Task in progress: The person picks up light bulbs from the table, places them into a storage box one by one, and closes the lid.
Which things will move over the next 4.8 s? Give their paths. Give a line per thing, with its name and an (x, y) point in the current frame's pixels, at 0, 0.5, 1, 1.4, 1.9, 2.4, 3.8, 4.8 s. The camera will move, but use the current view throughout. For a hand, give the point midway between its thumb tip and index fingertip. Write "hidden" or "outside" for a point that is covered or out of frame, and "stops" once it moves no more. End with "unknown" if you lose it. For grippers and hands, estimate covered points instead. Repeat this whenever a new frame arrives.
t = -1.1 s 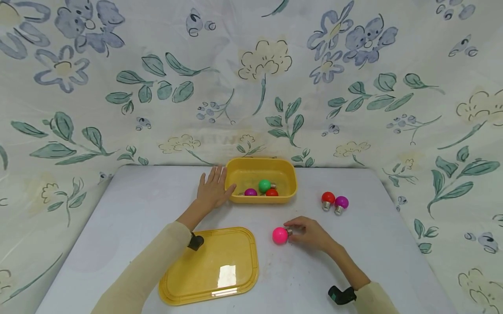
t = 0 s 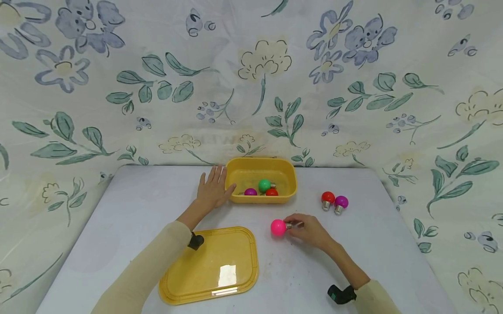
pink light bulb: (279, 228) (277, 215) (276, 198) (273, 183) (274, 177) (273, 174) (267, 175) (268, 177)
right hand: (271, 225) (270, 213) (269, 197) (266, 182) (266, 176) (264, 173) (259, 176) (259, 176)

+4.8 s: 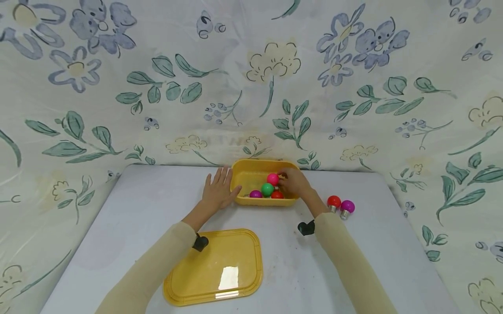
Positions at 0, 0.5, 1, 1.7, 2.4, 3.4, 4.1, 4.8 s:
purple light bulb: (347, 208) (347, 208) (347, 208) (347, 208) (347, 208) (348, 207) (353, 200) (332, 184)
right hand: (264, 178) (267, 176) (280, 176) (309, 188) (335, 197) (334, 203) (340, 196) (319, 182)

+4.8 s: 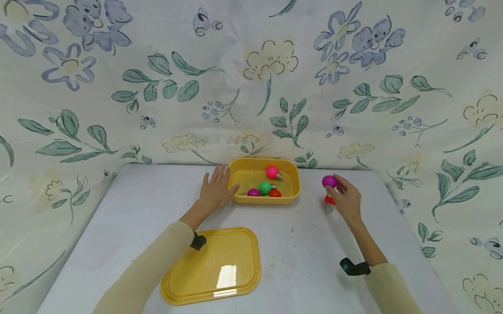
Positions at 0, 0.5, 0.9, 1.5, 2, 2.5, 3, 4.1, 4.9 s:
purple light bulb: (329, 182) (314, 173) (300, 170) (283, 167) (275, 168) (271, 172) (267, 175) (266, 175) (263, 175)
right hand: (316, 180) (301, 171) (287, 169) (270, 166) (262, 167) (258, 171) (255, 173) (254, 175) (259, 174)

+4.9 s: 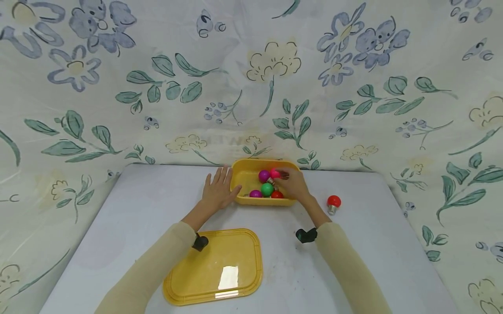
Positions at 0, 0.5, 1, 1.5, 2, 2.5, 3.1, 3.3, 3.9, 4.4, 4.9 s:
red light bulb: (334, 202) (334, 202) (334, 202) (334, 202) (334, 202) (332, 202) (329, 199) (327, 196) (312, 182) (290, 171) (269, 170)
right hand: (261, 175) (282, 175) (305, 181) (321, 190) (325, 196) (320, 198) (316, 196) (314, 192) (299, 179) (277, 169) (255, 169)

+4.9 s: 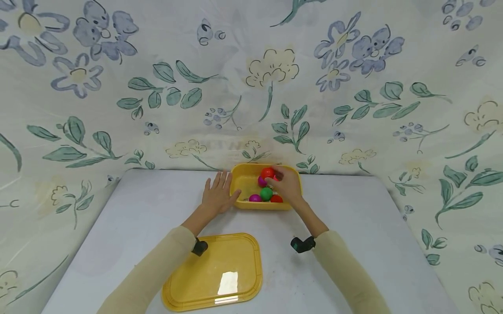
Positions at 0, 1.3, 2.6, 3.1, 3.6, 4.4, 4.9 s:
red light bulb: (268, 174) (251, 182) stops
right hand: (255, 173) (238, 180) (237, 182) (237, 184) (237, 184) (244, 182) (256, 182)

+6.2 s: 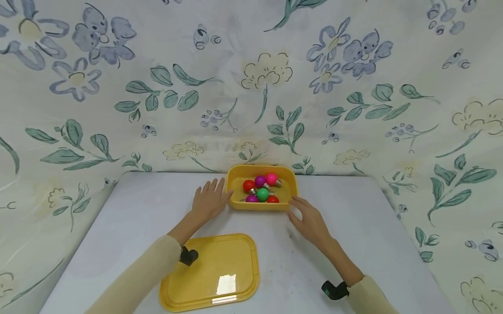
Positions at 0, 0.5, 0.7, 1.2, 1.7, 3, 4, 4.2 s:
yellow plastic lid: (211, 272) (211, 272) (211, 272) (211, 272) (211, 272) (225, 264) (243, 238) (247, 229)
left hand: (214, 184) (197, 203) (188, 212) (163, 243) (156, 265) (174, 259) (195, 235) (197, 226)
right hand: (274, 206) (274, 225) (273, 231) (264, 253) (253, 260) (253, 253) (268, 232) (271, 223)

